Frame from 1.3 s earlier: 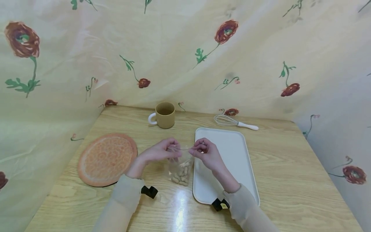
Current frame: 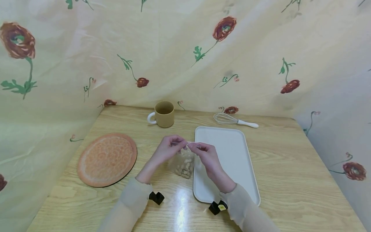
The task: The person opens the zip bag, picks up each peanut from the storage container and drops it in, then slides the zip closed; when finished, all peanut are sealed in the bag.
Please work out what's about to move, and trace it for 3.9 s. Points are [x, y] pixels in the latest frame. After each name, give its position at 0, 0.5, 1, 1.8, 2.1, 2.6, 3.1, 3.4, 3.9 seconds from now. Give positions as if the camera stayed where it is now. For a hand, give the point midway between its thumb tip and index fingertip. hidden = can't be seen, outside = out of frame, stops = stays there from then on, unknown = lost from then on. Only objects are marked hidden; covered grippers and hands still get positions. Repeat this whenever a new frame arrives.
left hand: [193, 143] [193, 143] [193, 144] [194, 146] [194, 147] [188, 146] [182, 145] [180, 144] [177, 143]

